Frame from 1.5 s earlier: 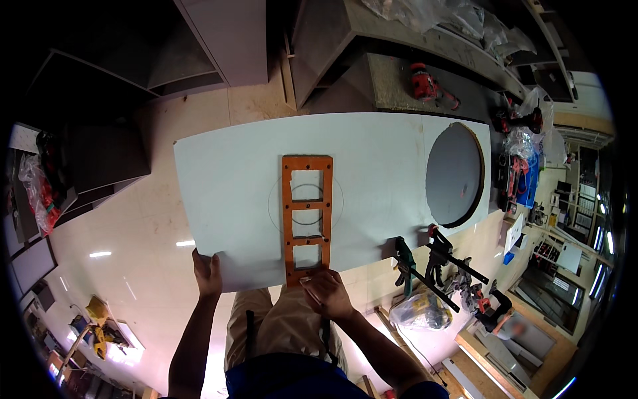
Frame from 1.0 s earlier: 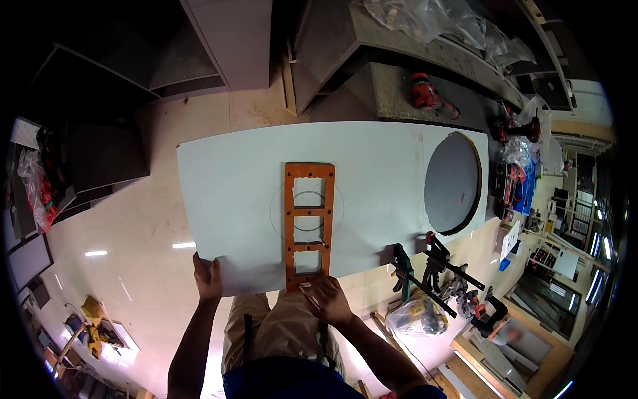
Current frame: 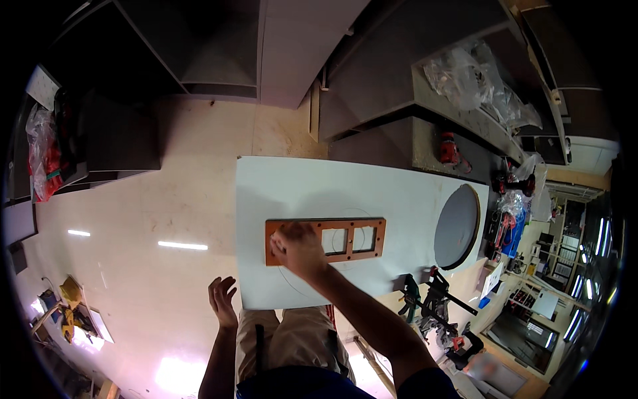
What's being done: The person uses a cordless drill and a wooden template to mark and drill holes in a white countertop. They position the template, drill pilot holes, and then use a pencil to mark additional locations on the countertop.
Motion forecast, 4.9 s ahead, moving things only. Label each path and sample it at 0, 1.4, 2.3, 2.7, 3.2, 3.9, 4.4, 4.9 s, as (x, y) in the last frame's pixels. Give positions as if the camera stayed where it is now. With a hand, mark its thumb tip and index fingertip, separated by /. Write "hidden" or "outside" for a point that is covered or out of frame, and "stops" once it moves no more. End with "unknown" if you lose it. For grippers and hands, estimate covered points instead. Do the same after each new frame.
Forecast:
orange wooden template: (326, 240) (352, 220) (353, 219) (358, 228) (354, 241) (348, 244) (344, 248) (343, 250)
white pencil: (278, 242) (378, 179) (384, 175) (409, 205) (406, 257) (377, 295) (355, 302) (337, 305)
left hand: (215, 288)/(220, 277) (215, 281)/(215, 273) (231, 283)/(227, 272) (233, 283)/(230, 272) (239, 278)/(233, 261) (249, 276)/(234, 255) stops
right hand: (276, 240)/(282, 241) (374, 178)/(375, 172) (380, 172)/(381, 172) (407, 204)/(408, 206) (404, 254)/(404, 255) (374, 290)/(374, 290) (351, 303)/(352, 301) (338, 304)/(337, 301)

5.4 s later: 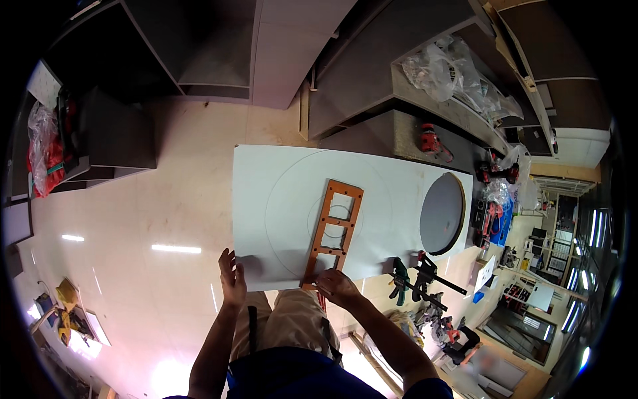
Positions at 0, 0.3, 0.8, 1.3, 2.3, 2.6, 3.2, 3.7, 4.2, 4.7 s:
orange wooden template: (333, 234) (334, 235) (331, 235) (326, 235) (319, 231) (318, 230) (318, 228) (315, 224) (315, 218) (323, 207)
white pencil: (321, 290) (319, 287) (311, 288) (303, 288) (287, 276) (279, 277) (277, 276) (265, 259) (259, 222) (277, 174)
left hand: (238, 264)/(225, 249) (237, 266)/(228, 250) (233, 270)/(223, 253) (230, 264)/(226, 250) (292, 291)/(288, 279) (282, 277)/(278, 272) (278, 272)/(276, 267) (268, 256)/(266, 250) (266, 219)/(263, 215) (286, 175)/(284, 172)
right hand: (317, 288)/(320, 283) (321, 287)/(319, 282) (311, 287)/(309, 283) (299, 278)/(298, 274) (283, 263)/(287, 265) (285, 269)/(286, 262) (291, 276)/(285, 260) (285, 265)/(277, 245) (274, 241)/(275, 214) (286, 211)/(293, 185)

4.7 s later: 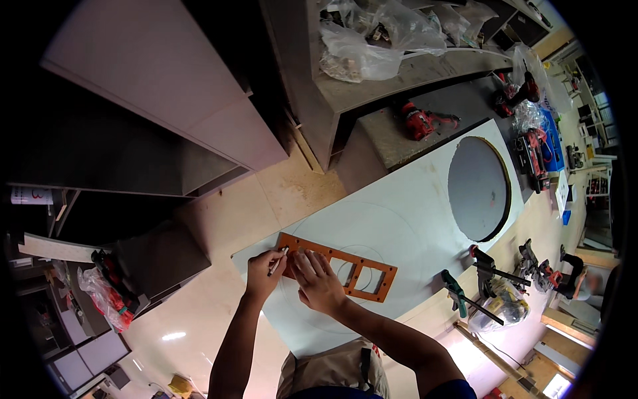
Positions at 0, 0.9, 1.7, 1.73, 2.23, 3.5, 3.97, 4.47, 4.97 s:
orange wooden template: (336, 267) (341, 255) (353, 255) (354, 256) (363, 264) (347, 279) (335, 274) (338, 284) (338, 283)
white pencil: (277, 261) (322, 210) (376, 212) (379, 213) (407, 243) hidden hidden hidden hidden
left hand: (286, 258)/(283, 255) (330, 212)/(326, 211) (381, 217)/(380, 212) (384, 218)/(383, 213) (412, 245)/(410, 240) (360, 329)/(359, 324) (321, 330)/(321, 326) (282, 314)/(281, 310) (217, 369)/(217, 369)
right hand: (303, 286)/(297, 263) (324, 261)/(329, 234) (351, 259)/(361, 237) (353, 260)/(363, 238) (367, 278)/(383, 256) (327, 334)/(341, 322) (286, 340)/(295, 321) (268, 359)/(263, 345) (366, 340)/(365, 336)

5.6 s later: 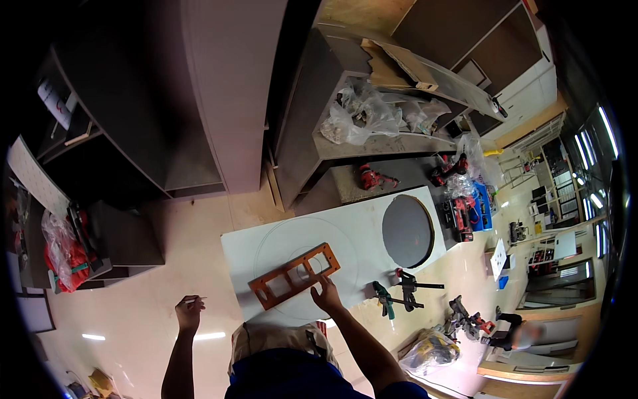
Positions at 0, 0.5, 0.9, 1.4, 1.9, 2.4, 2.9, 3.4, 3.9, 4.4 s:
white pencil: (195, 299) (225, 317) (230, 322) (204, 311) (203, 296) (224, 302) (224, 295) (218, 311) (249, 295) (248, 294)
left hand: (198, 299)/(198, 300) (233, 317)/(230, 326) (236, 321)/(234, 326) (208, 310)/(208, 308) (207, 296)/(208, 296) (230, 302)/(226, 305) (231, 292)/(227, 296) (224, 310)/(221, 308) (251, 288)/(249, 295) (258, 293)/(254, 291)
right hand: (313, 288)/(314, 276) (323, 307)/(319, 301) (330, 274)/(329, 267) (304, 296)/(308, 279) (307, 287)/(315, 272) (333, 313)/(335, 306) (330, 347)/(330, 344) (328, 328)/(327, 326) (339, 333)/(337, 332) (334, 339)/(332, 338)

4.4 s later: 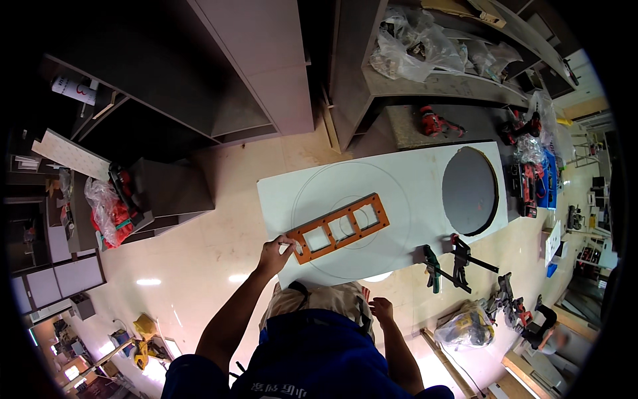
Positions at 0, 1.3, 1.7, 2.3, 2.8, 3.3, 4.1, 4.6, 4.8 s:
white pencil: (284, 245) (291, 238) (319, 240) (310, 244) hidden hidden (228, 261) (257, 323) (274, 348)
left hand: (295, 245)/(291, 242) (291, 232)/(292, 236) (320, 238)/(322, 238) (311, 237)/(311, 246) (297, 243)/(287, 228) (318, 247)/(309, 219) (239, 269)/(230, 262) (263, 330)/(261, 332) (281, 354)/(282, 356)
right hand: (374, 300)/(372, 298) (374, 282)/(372, 276) (378, 291)/(377, 287) (378, 299)/(377, 296) (375, 284)/(374, 281) (371, 297)/(370, 294) (359, 300)/(351, 299) (372, 302)/(370, 304) (368, 299)/(368, 301)

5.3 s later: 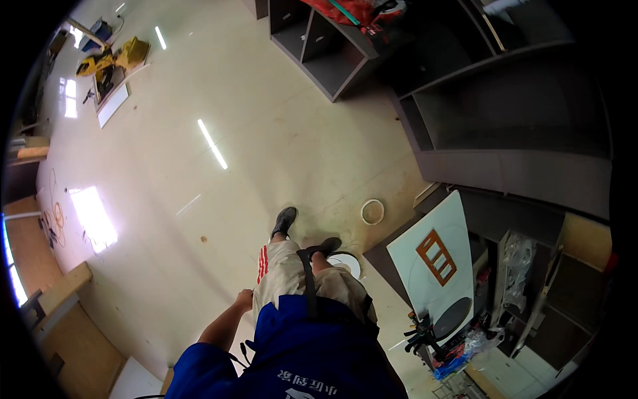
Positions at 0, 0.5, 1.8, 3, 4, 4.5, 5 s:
white pencil: (227, 259) (206, 268) (316, 148) (434, 207) (440, 234) (440, 222) (443, 219)
left hand: (258, 297)/(253, 296) (205, 276)/(203, 276) (311, 154)/(306, 155) (437, 212)/(428, 211) (440, 238)/(438, 235) (442, 224)/(439, 222) (444, 224)/(440, 222)
right hand: (354, 313)/(352, 316) (322, 314)/(320, 319) (288, 333)/(287, 331) (358, 285)/(356, 281) (302, 262)/(297, 260) (309, 268)/(306, 264) (314, 268)/(311, 265)

